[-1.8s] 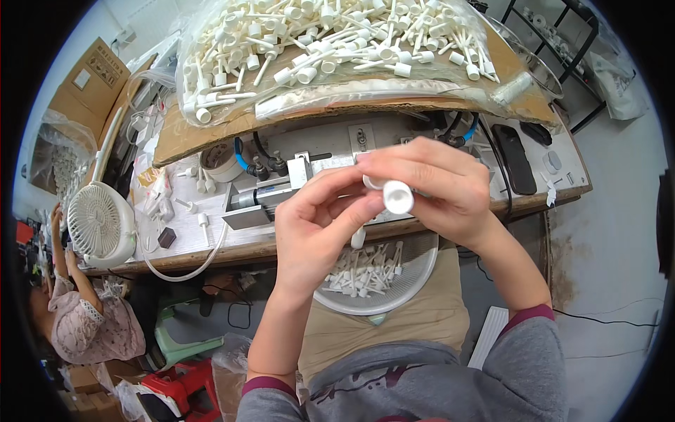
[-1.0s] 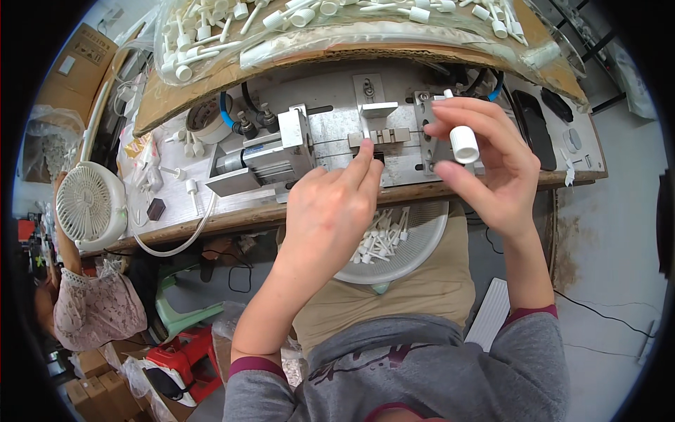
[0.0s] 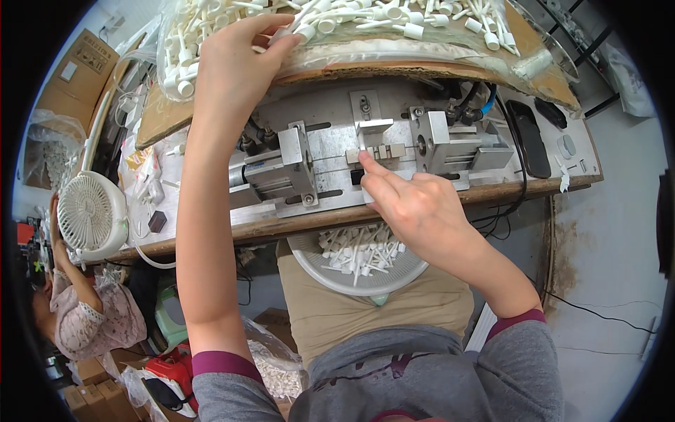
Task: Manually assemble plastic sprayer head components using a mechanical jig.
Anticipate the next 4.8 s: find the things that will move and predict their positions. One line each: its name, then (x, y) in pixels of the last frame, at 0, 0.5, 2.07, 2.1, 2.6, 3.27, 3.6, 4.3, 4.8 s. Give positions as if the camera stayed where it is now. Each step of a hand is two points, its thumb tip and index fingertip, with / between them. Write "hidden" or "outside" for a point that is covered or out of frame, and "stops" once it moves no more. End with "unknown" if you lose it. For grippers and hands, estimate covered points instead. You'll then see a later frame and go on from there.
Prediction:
white plastic sprayer nozzle: (363, 146) (368, 173) hidden hidden hidden hidden hidden hidden hidden
white plastic sprayer nozzle: (292, 25) (351, 167) hidden hidden hidden hidden hidden hidden hidden
white plastic sprayer nozzle: hidden hidden (413, 208) (411, 207) (365, 145) (365, 186) hidden hidden hidden
white plastic sprayer nozzle: hidden hidden (364, 214) (359, 215) (314, 215) (342, 233) (367, 181) (366, 179) hidden
white plastic sprayer nozzle: hidden hidden (351, 252) (341, 255) (304, 281) (315, 266) (316, 271) (333, 250) (365, 148)
white plastic sprayer nozzle: hidden hidden (322, 230) (312, 233) (284, 259) (315, 249) (289, 237) (318, 225) (338, 217)
left hand: (296, 34)/(287, 21) (349, 207)/(352, 175) (343, 213)/(358, 193) (340, 217)/(351, 196) (311, 235)/(317, 201) (338, 229)/(360, 217) (287, 224)/(330, 241) (276, 215)/(348, 231) (356, 245)/(328, 185)
right hand: (382, 201)/(383, 191) (401, 29)/outside (403, 236)/(396, 204) (407, 230)/(404, 199) (378, 194)/(379, 187) (360, 266)/(354, 243) (374, 211)/(380, 201) (353, 274)/(341, 256) (379, 201)/(374, 183)

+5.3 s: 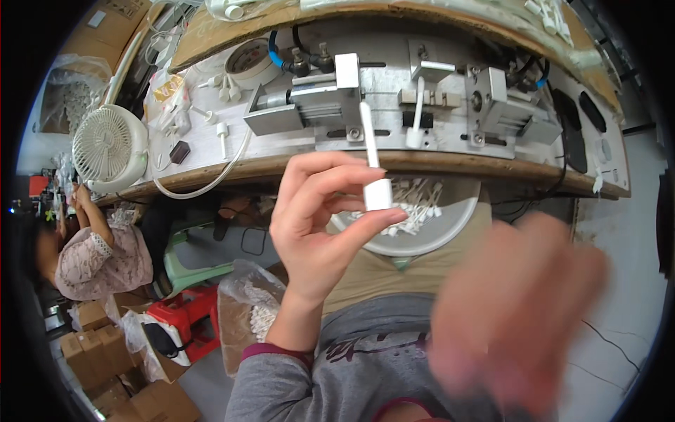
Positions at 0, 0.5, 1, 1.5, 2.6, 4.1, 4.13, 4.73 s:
white plastic sprayer nozzle: (374, 169) (391, 188) (400, 185) (416, 189) (403, 127) hidden hidden hidden
white plastic sprayer nozzle: hidden hidden hidden hidden hidden (404, 99) (404, 96) (407, 130)
white plastic sprayer nozzle: hidden hidden hidden hidden hidden (494, 102) (495, 102) (439, 119)
left hand: (393, 214)/(373, 172) (408, 229)/(395, 194) (419, 229)/(404, 194) (432, 230)/(423, 204) (403, 160)/(404, 136) (404, 158)/(408, 135) (406, 156)/(409, 133) outside
right hand: (452, 380)/(464, 378) outside outside outside (496, 85)/(493, 51) (466, 123)/(487, 93) (467, 123)/(487, 93) (440, 153)/(446, 130)

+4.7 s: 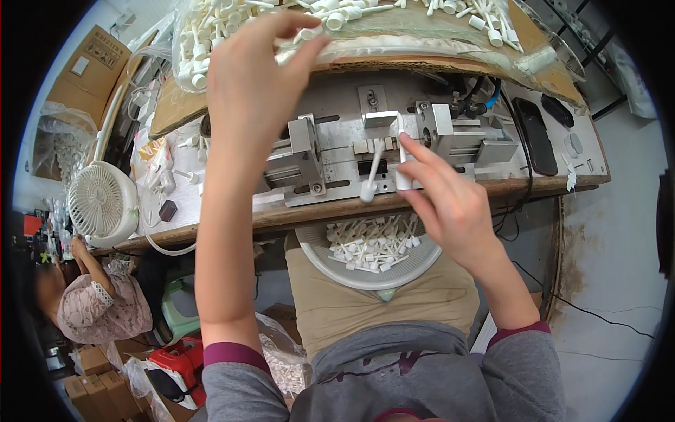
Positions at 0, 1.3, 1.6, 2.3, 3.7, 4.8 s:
bunch of white sprayer nozzles: hidden hidden outside (482, 125) (451, 191) hidden
left hand: (320, 44)/(309, 29) (377, 200)/(377, 179) (378, 194)/(376, 176) (372, 216)/(367, 183) (381, 196)/(379, 172) (378, 195)/(379, 170)
right hand: (406, 193)/(408, 171) (371, 15)/(370, 12) outside (448, 123)/(448, 116) (432, 172)/(431, 182) (458, 189)/(449, 157)

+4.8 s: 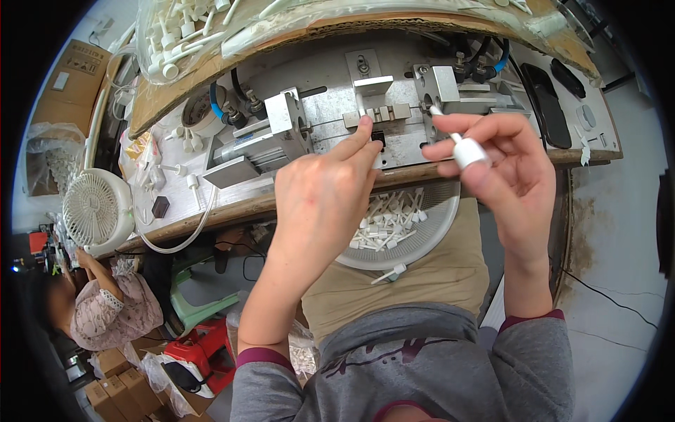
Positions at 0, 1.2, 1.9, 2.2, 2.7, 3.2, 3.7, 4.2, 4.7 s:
white plastic sprayer nozzle: (463, 146) (363, 162) hidden hidden hidden hidden hidden hidden hidden
white plastic sprayer nozzle: hidden hidden (366, 122) (363, 105) (363, 142) hidden hidden hidden hidden
white plastic sprayer nozzle: hidden hidden outside outside (342, 132) (364, 109) (369, 154) hidden hidden
white plastic sprayer nozzle: hidden hidden outside outside (404, 97) (453, 80) (391, 139) (361, 104) hidden
white plastic sprayer nozzle: hidden hidden hidden hidden outside outside outside outside (361, 148)
left hand: (376, 171)/(375, 143) (281, 75)/(264, 29) (377, 183)/(375, 160) (377, 173)/(373, 150) (371, 176)/(354, 132) (378, 172)/(377, 144) outside outside (359, 196)/(363, 160)
right hand: (468, 166)/(455, 126) (415, 25)/(416, 8) outside outside (411, 104)/(388, 71) (433, 115)/(439, 64) (408, 178)/(406, 157) (386, 162)/(382, 143) outside

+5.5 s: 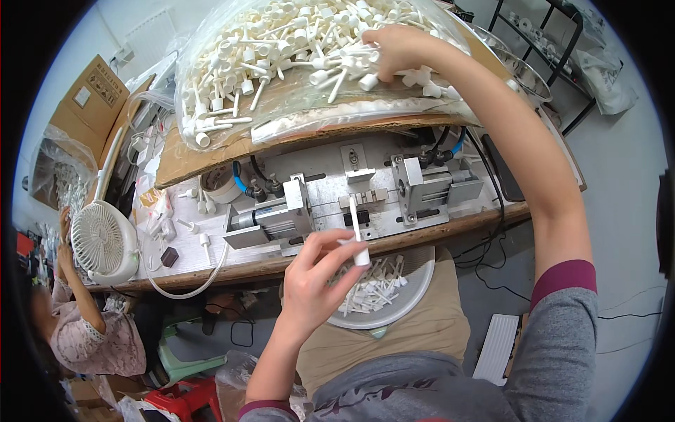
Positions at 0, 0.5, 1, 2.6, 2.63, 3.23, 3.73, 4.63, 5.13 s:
white plastic sprayer nozzle: (358, 236) (357, 200) (351, 191) hidden hidden hidden hidden hidden hidden
bunch of white sprayer nozzles: (350, 65) (338, 70) (334, 79) hidden hidden hidden hidden hidden hidden
white plastic sprayer nozzle: hidden hidden (395, 27) (374, 219) (371, 220) (351, 196) (354, 214) hidden hidden
white plastic sprayer nozzle: hidden hidden hidden (315, 243) (308, 243) (308, 260) (352, 244) (356, 216) hidden
white plastic sprayer nozzle: hidden hidden hidden (312, 261) (304, 260) (304, 281) (316, 260) (322, 241) (354, 192)
left hand: (360, 266)/(360, 245) (361, 248)/(363, 231) (359, 243)/(360, 226) (330, 242)/(340, 235) (319, 242)/(329, 238) (288, 241)/(311, 238) (321, 240)/(341, 220) (332, 273)/(317, 242) (367, 244)/(363, 228)
right hand: (392, 78)/(366, 45) (356, 84)/(337, 50) (389, 33)/(385, 25) (376, 252)/(378, 230) (376, 251)/(378, 229) (366, 235)/(365, 229) (371, 271)/(368, 253) (369, 124)/(365, 104) (356, 79)/(335, 62)

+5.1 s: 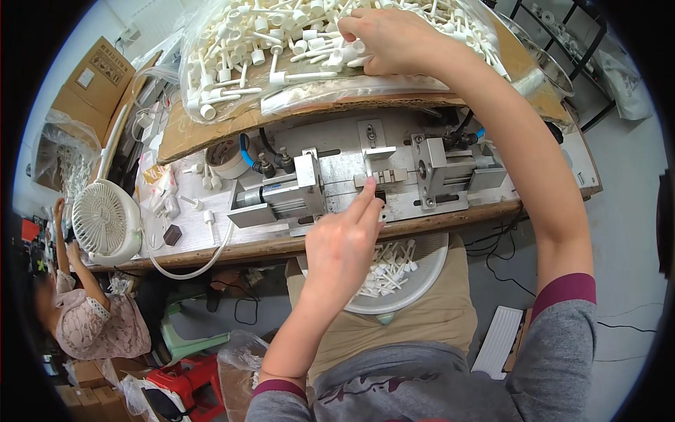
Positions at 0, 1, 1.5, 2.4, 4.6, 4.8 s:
white plastic sprayer nozzle: (369, 171) (380, 213) (400, 224) (368, 175) hidden hidden
bunch of white sprayer nozzles: hidden (411, 9) (430, 138) (468, 195) (469, 214) (445, 210)
white plastic sprayer nozzle: hidden hidden hidden hidden (369, 174) (376, 198)
white plastic sprayer nozzle: hidden hidden hidden hidden (448, 239) (425, 245)
left hand: (380, 227)/(377, 210) (390, 241)/(382, 205) (405, 263)/(402, 228) (378, 223)/(376, 202) (382, 230)/(379, 202) (412, 275)/(415, 237)
right hand: (375, 53)/(352, 34) outside (416, 137)/(413, 122) (456, 195)/(472, 174) (444, 223)/(456, 216) (420, 233)/(427, 221)

